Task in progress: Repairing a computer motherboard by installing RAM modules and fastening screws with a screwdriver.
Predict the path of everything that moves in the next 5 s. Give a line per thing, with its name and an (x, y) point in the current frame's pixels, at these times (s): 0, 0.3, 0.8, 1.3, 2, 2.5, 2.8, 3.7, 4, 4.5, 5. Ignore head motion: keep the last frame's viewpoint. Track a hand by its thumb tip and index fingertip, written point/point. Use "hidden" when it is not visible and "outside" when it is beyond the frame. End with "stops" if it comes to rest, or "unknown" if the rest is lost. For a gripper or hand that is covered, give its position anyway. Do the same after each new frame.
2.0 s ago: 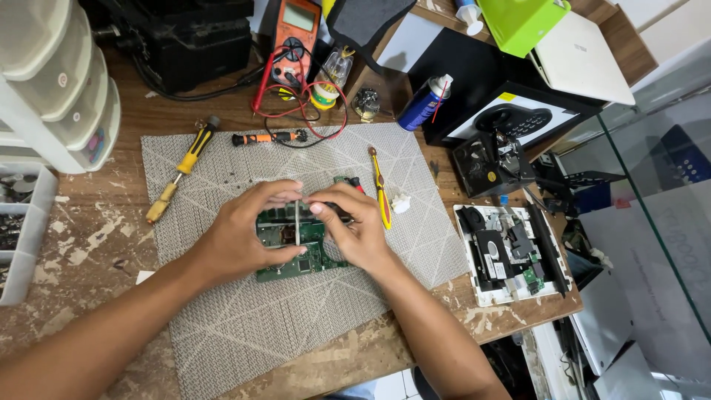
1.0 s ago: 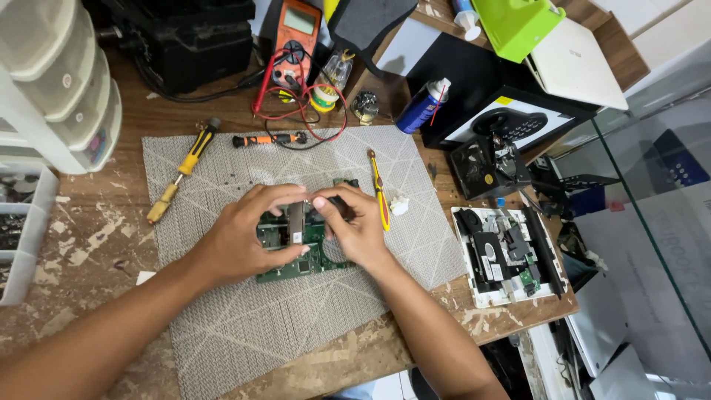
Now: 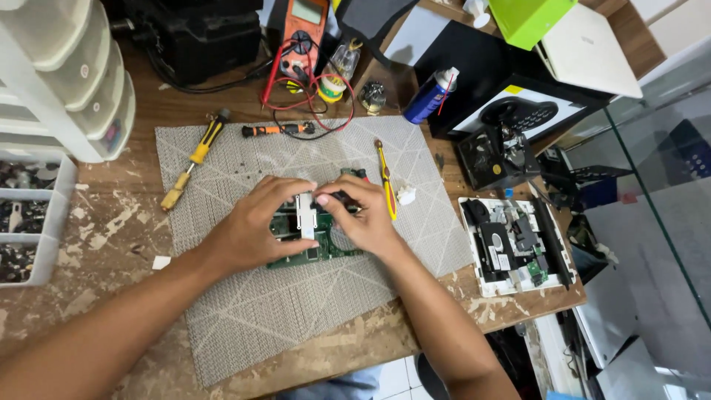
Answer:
black and silver metal heatsink plate: (306, 216) (301, 211) (297, 211) (298, 210) (295, 203) (295, 200) (296, 201) (299, 208) (302, 206) (305, 204) (302, 194)
slim black hand tool: (343, 199) (351, 196) (341, 206) (344, 180) (335, 170) (325, 197) hidden hidden hidden (335, 186) (331, 200)
left hand: (309, 245)/(314, 185) (309, 239)/(312, 179) (312, 240)/(310, 182) (315, 234)/(308, 183) (314, 230)/(301, 177) (312, 223)/(300, 177) (311, 224)/(300, 179) (313, 225)/(305, 184) (315, 231)/(309, 181) (311, 238)/(306, 172) (307, 228)/(299, 168)
right hand: (318, 197)/(314, 194) (330, 188)/(322, 191) (319, 201)/(315, 197) (327, 181)/(325, 172) (316, 177)/(311, 162) (299, 193)/(294, 188) (298, 196)/(288, 190) (307, 196)/(296, 192) (321, 189)/(313, 184) (324, 181)/(316, 174) (313, 198)/(302, 200)

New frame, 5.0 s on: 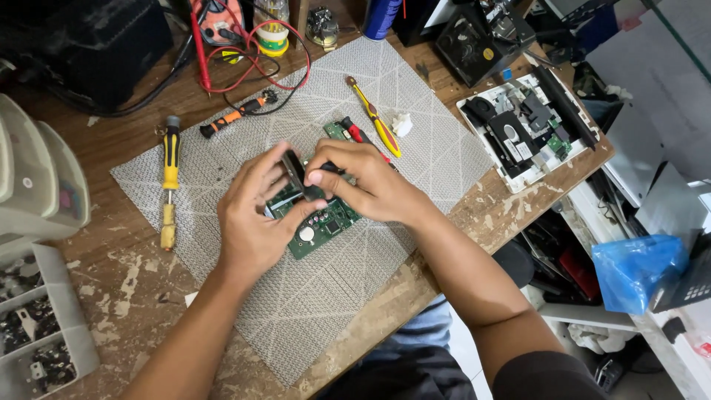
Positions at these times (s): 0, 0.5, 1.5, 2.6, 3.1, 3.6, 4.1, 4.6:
left hand: (318, 205)/(280, 147) (324, 207)/(279, 140) (324, 209)/(268, 141) (316, 200)/(258, 137) (318, 202)/(262, 137) stops
right hand: (310, 173)/(300, 180) (303, 183)/(299, 173) (317, 184)/(312, 186) (307, 172)/(303, 174) (305, 170)/(302, 172) (307, 182)/(303, 189) (309, 176)/(301, 181) (306, 157)/(297, 159)

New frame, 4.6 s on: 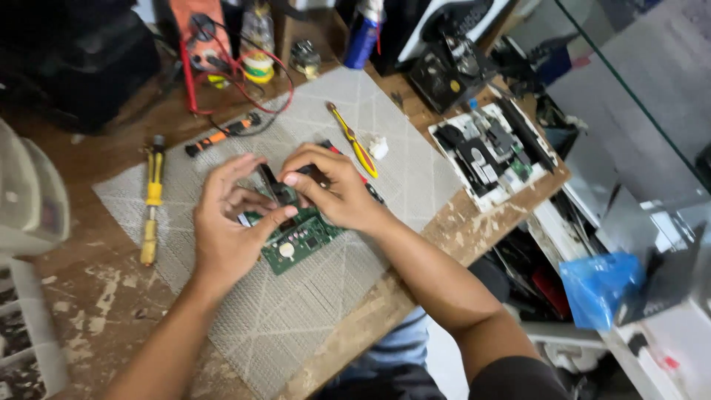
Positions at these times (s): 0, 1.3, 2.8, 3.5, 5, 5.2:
black and silver metal heatsink plate: (274, 186) (276, 193) (279, 194) (278, 195) (262, 183) (248, 183)
slim black hand tool: (312, 173) (297, 170) (303, 170) (301, 168) (318, 155) (330, 144)
left hand: (295, 209)/(249, 158) (298, 224)/(262, 160) (301, 229)/(264, 164) (302, 230)/(267, 166) (284, 209)/(251, 161) (263, 202)/(249, 158)
right hand: (288, 175)/(279, 177) (285, 176)/(273, 174) (289, 182)/(279, 184) (292, 171)/(284, 173) (314, 151)/(306, 164) (314, 141)/(315, 158)

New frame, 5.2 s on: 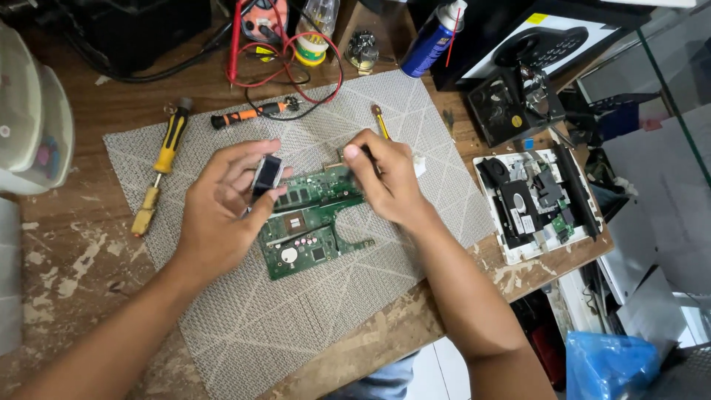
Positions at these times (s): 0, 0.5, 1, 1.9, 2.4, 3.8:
black and silver metal heatsink plate: (267, 176) (280, 183) (282, 186) (293, 190) (299, 192) (294, 216)
left hand: (277, 200)/(274, 149) (288, 197)/(282, 167) (280, 198)/(286, 177) (285, 202)/(292, 152) (280, 202)/(297, 167) (268, 239)/(271, 210)
right hand: (350, 148)/(346, 166) (351, 140)/(370, 160) (332, 165)/(331, 134) (308, 195)/(298, 175) (308, 198)/(304, 179) (313, 223)/(305, 204)

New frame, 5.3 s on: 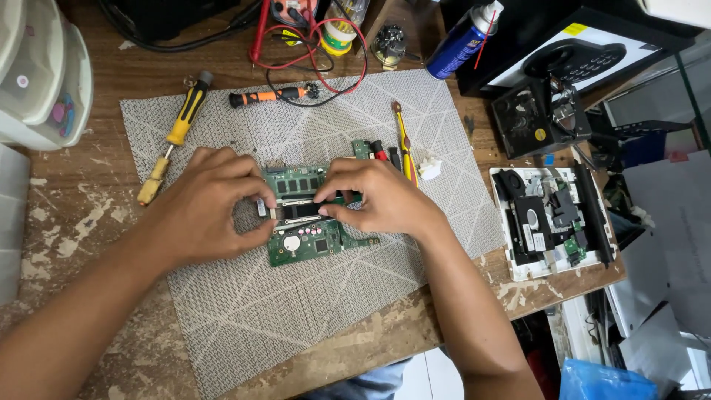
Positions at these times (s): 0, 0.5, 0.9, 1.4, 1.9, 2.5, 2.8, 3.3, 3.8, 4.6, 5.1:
red and black screwdriver: (380, 153) (380, 153) (380, 153) (380, 153) (380, 153) (380, 153) (380, 153) (396, 190) (395, 158) (326, 157) (324, 155)
left hand: (264, 226)/(265, 211) (264, 228)/(266, 211) (263, 229)/(267, 209) (264, 226)/(268, 207) (263, 224)/(270, 208) (265, 222)/(270, 207) (240, 158)/(248, 157) (210, 132)/(233, 138) (218, 168)/(242, 140) (238, 185)/(256, 146) (246, 177)/(256, 156)
right hand: (324, 209)/(313, 202) (324, 206)/(311, 200) (323, 207)/(312, 200) (325, 208)/(315, 201) (324, 208)/(315, 200) (327, 202)/(318, 197) (384, 150)/(383, 137) (385, 172)/(397, 172) (386, 174)/(396, 166) (320, 160)/(335, 146) (323, 160)/(336, 146)

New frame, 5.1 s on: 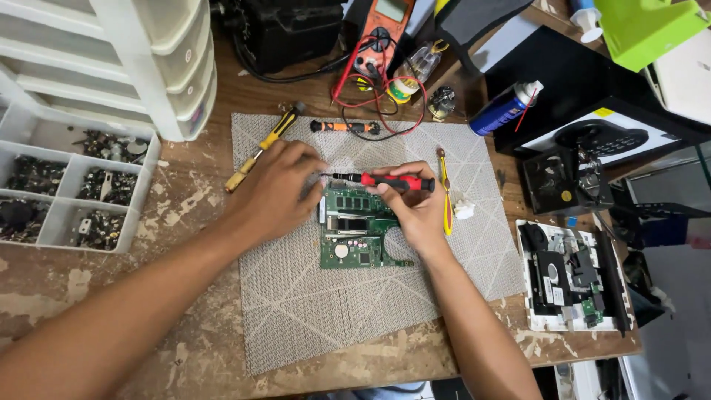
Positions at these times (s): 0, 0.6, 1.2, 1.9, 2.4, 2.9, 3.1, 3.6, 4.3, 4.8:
red and black screwdriver: (387, 181) (396, 179) (400, 180) (404, 182) (407, 181) (431, 176) (453, 172) (453, 176) (458, 176) (432, 181)
left hand: (314, 189)/(324, 174) (319, 187)/(326, 173) (318, 185)/(325, 179) (321, 184)/(329, 181) (332, 191)/(332, 180) (334, 210)/(335, 190) (336, 218)/(341, 200) (348, 243)/(351, 213) (351, 242)/(352, 219) (353, 248)/(359, 217)
right hand: (380, 186)/(392, 176) (389, 184)/(401, 176) (391, 183)/(402, 175) (388, 189)/(401, 175) (391, 189)/(402, 176) (412, 180)/(428, 163) (435, 172)/(485, 134) (431, 176)/(481, 149) (425, 198)/(477, 173) (408, 204)/(451, 176)

